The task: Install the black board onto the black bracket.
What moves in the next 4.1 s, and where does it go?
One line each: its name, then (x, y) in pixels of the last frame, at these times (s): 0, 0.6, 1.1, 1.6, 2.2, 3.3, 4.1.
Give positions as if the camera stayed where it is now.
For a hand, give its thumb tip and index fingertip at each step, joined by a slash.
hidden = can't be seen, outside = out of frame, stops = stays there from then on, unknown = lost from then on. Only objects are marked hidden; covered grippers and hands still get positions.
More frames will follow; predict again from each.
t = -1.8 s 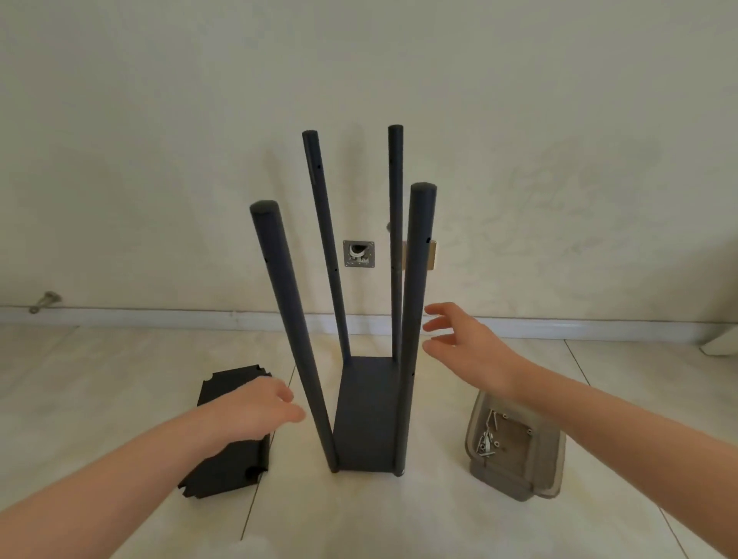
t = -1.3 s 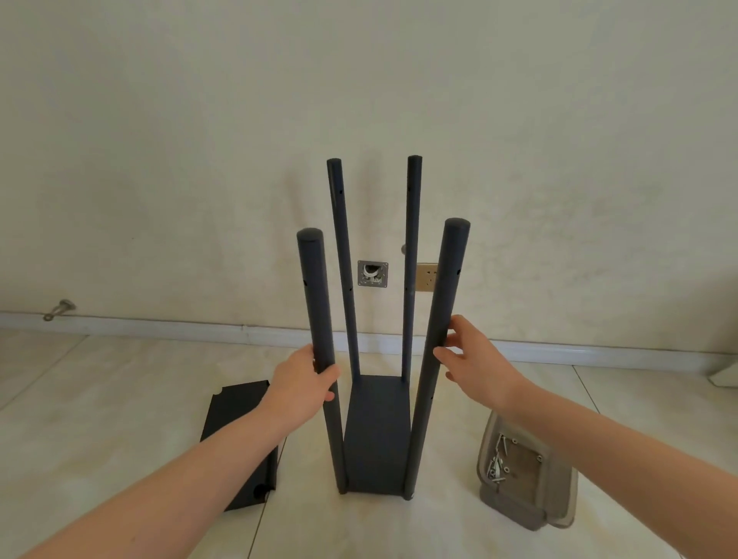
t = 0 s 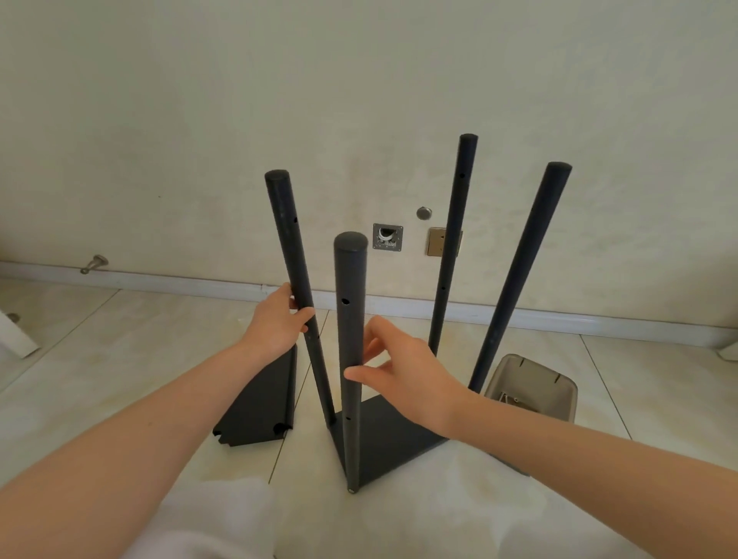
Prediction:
black four-post bracket frame: (390, 436) (401, 430) (404, 430) (397, 430) (407, 420) stops
left hand: (312, 305)/(303, 290) (312, 354)/(317, 328) (361, 372)/(363, 339) (348, 340)/(347, 321) (342, 317)/(340, 301) (225, 407)/(230, 405) (229, 427)/(224, 422)
right hand: (343, 365)/(354, 349) (468, 337)/(475, 335) (497, 313)/(515, 280) (517, 322)/(530, 294) (517, 334)/(534, 303) (367, 439)/(374, 444) (272, 432)/(281, 426)

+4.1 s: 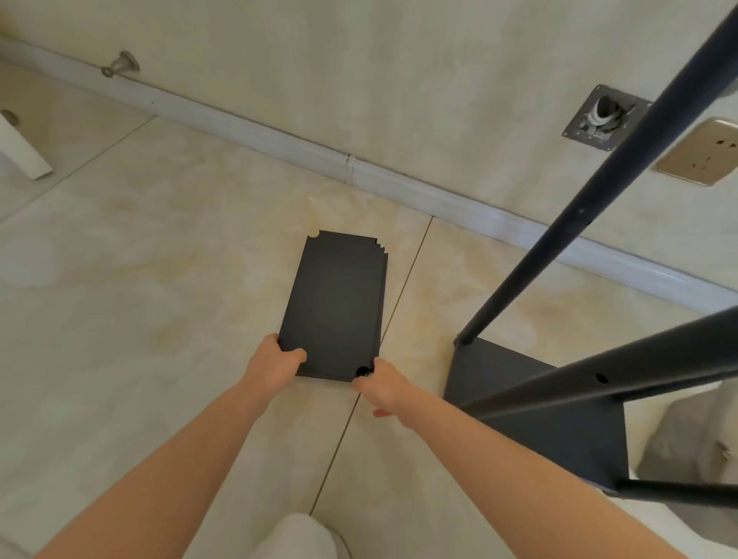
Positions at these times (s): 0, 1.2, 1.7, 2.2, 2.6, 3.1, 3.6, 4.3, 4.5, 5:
black notched board: (336, 303) (358, 277) outside hidden hidden hidden hidden hidden hidden hidden
left hand: (299, 355)/(289, 342) (302, 343)/(311, 338) (242, 253)/(209, 221) unknown
right hand: (359, 379)/(365, 369) (401, 312)/(422, 287) unknown

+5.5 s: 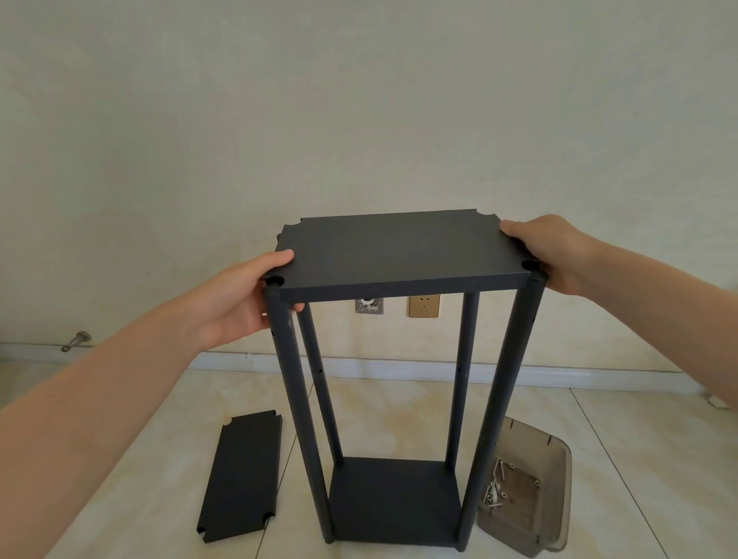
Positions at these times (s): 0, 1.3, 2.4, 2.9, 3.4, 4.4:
black notched board: (398, 251) (393, 271) (395, 303) (394, 323) (393, 345) (396, 371)
left hand: (296, 254)/(306, 268) (299, 268)/(306, 285) (301, 305)/(310, 318) (303, 325)/(312, 332) (305, 348)/(315, 355) (309, 341)/(307, 345)
right hand: (497, 226)/(501, 241) (498, 242)/(494, 263) (490, 291)/(473, 295) (485, 314)/(467, 318) (479, 336)/(463, 338) (476, 365)/(459, 364)

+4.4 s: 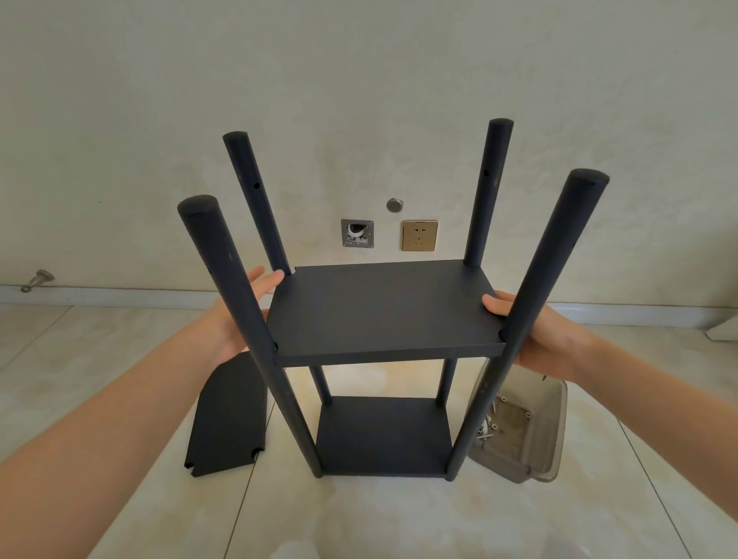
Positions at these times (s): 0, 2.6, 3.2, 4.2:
black four-post bracket frame: (384, 435) (384, 435) (388, 436) (388, 458)
black notched board: (386, 309) (380, 339) (381, 340) (364, 332)
left hand: (283, 276)/(283, 280) (285, 350)/(293, 361) (268, 371)/(288, 389) (389, 388)/(390, 375)
right hand: (482, 301)/(460, 300) (470, 336)/(457, 340) (472, 338)/(467, 344) (440, 382)/(432, 408)

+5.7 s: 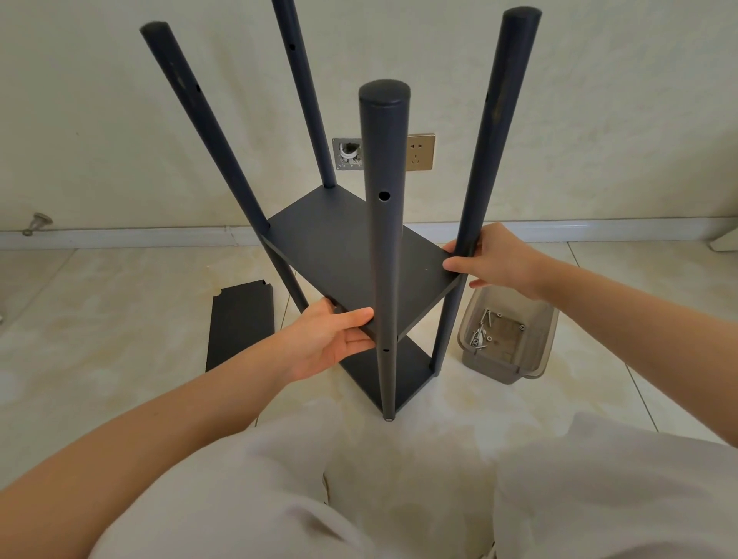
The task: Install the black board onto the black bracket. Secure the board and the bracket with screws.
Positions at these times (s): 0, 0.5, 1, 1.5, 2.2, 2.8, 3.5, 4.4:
black four-post bracket frame: (386, 371) (387, 371) (367, 353) (368, 349) (381, 367) (379, 377) stops
black notched board: (357, 254) (357, 254) (355, 253) (359, 253) (354, 253) (367, 253) (364, 256) (369, 300)
translucent plastic screw box: (507, 330) (507, 330) (507, 330) (507, 330) (507, 330) (507, 330) (509, 343) (503, 464)
left hand: (372, 312)/(372, 297) (374, 308)/(379, 298) (310, 244)/(316, 250) (276, 229)/(289, 236) (371, 300)/(374, 300) (390, 317)/(393, 323) (396, 318)/(408, 318) (418, 375)/(429, 381)
right hand: (443, 259)/(444, 253) (448, 264)/(474, 285) (402, 308)/(394, 314) (398, 315)/(390, 328) (397, 317)/(398, 327) (492, 326)/(497, 330) (502, 388)/(492, 382) (474, 513)/(473, 507)

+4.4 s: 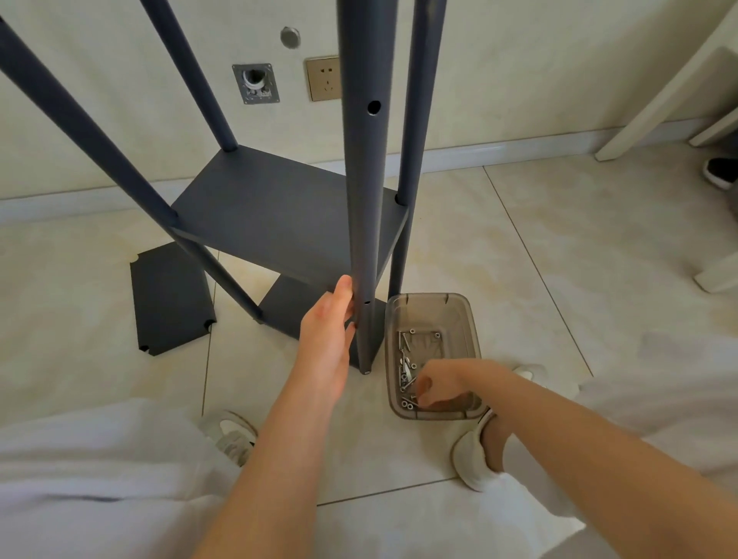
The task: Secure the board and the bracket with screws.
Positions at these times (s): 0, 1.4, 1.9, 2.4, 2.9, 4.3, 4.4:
silver screw: hidden hidden hidden (419, 368) hidden (373, 314) (372, 312)
right hand: (418, 399)/(419, 397) (413, 393)/(409, 393) (428, 396)/(422, 395) (423, 369)/(425, 371) (399, 309)/(397, 310) (380, 330)/(380, 328) (378, 327)/(379, 324)

